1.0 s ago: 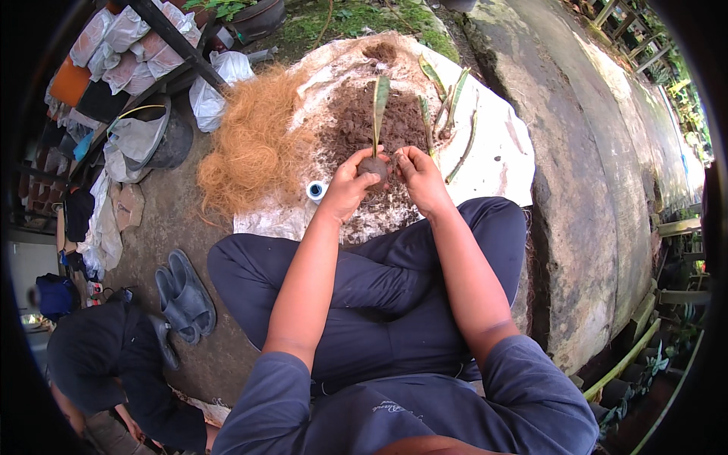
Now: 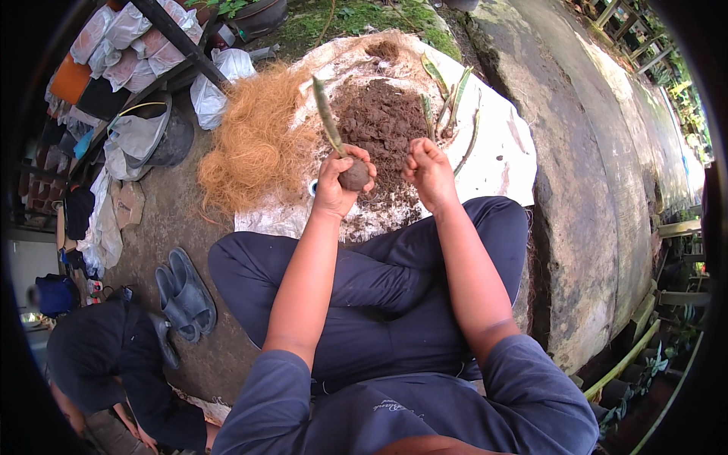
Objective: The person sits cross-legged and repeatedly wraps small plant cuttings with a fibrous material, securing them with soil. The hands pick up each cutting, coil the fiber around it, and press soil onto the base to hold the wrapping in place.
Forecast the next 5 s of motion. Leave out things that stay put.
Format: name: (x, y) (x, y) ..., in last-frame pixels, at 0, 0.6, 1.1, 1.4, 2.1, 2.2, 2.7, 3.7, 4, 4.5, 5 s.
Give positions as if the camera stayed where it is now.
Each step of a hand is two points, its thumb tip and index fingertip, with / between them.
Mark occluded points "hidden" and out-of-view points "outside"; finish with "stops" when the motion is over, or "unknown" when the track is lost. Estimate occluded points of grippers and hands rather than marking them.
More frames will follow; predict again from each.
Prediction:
snake plant cutting with soil ball: (353, 173) (362, 174) (360, 183) (364, 185) (364, 183) (364, 183) (374, 174) (385, 170) (390, 168) (381, 174) (381, 179)
left hand: (349, 161)/(362, 153) (342, 147)/(372, 154) (325, 153)/(372, 167) (327, 154)/(373, 165) (331, 148)/(374, 173) (333, 150)/(376, 175) (386, 165)/(388, 155) (383, 164)/(378, 144) (398, 172)/(392, 147) (366, 158)/(361, 149) (370, 166)/(375, 165)
right hand: (418, 141)/(412, 153) (376, 163)/(371, 147) (365, 174)/(361, 158) (372, 170)/(366, 155) (364, 181)/(353, 161) (361, 182)/(354, 163) (391, 159)/(371, 153) (399, 150)/(380, 150) (403, 152)/(388, 148) (389, 157)/(377, 160) (385, 164)/(369, 165)

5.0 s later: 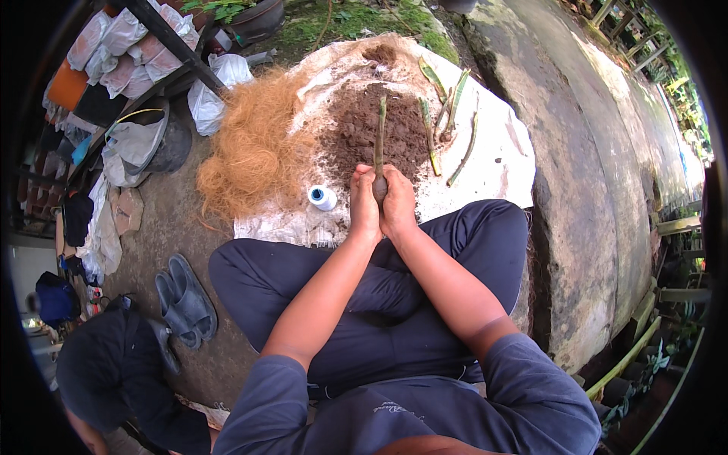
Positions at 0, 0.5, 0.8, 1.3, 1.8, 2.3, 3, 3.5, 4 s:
snake plant cutting with soil ball: (380, 184) (384, 178) (364, 175) (352, 179) (357, 171) (359, 169) (364, 158) stops
left hand: (368, 171)/(373, 171) (368, 163)/(369, 157) (378, 164)/(363, 150) (359, 166)/(361, 166) (360, 154)/(361, 153) (358, 150)/(360, 150) (364, 149)/(366, 140) (353, 149)/(359, 143) (346, 150)/(361, 144)
right hand: (383, 170)/(368, 171) (398, 163)/(377, 165) (397, 163)/(368, 162) (431, 146)/(417, 151) (417, 173)/(416, 160) (407, 167)/(412, 162) (405, 146)/(401, 143) (405, 144)/(401, 145) (394, 146)/(392, 145)

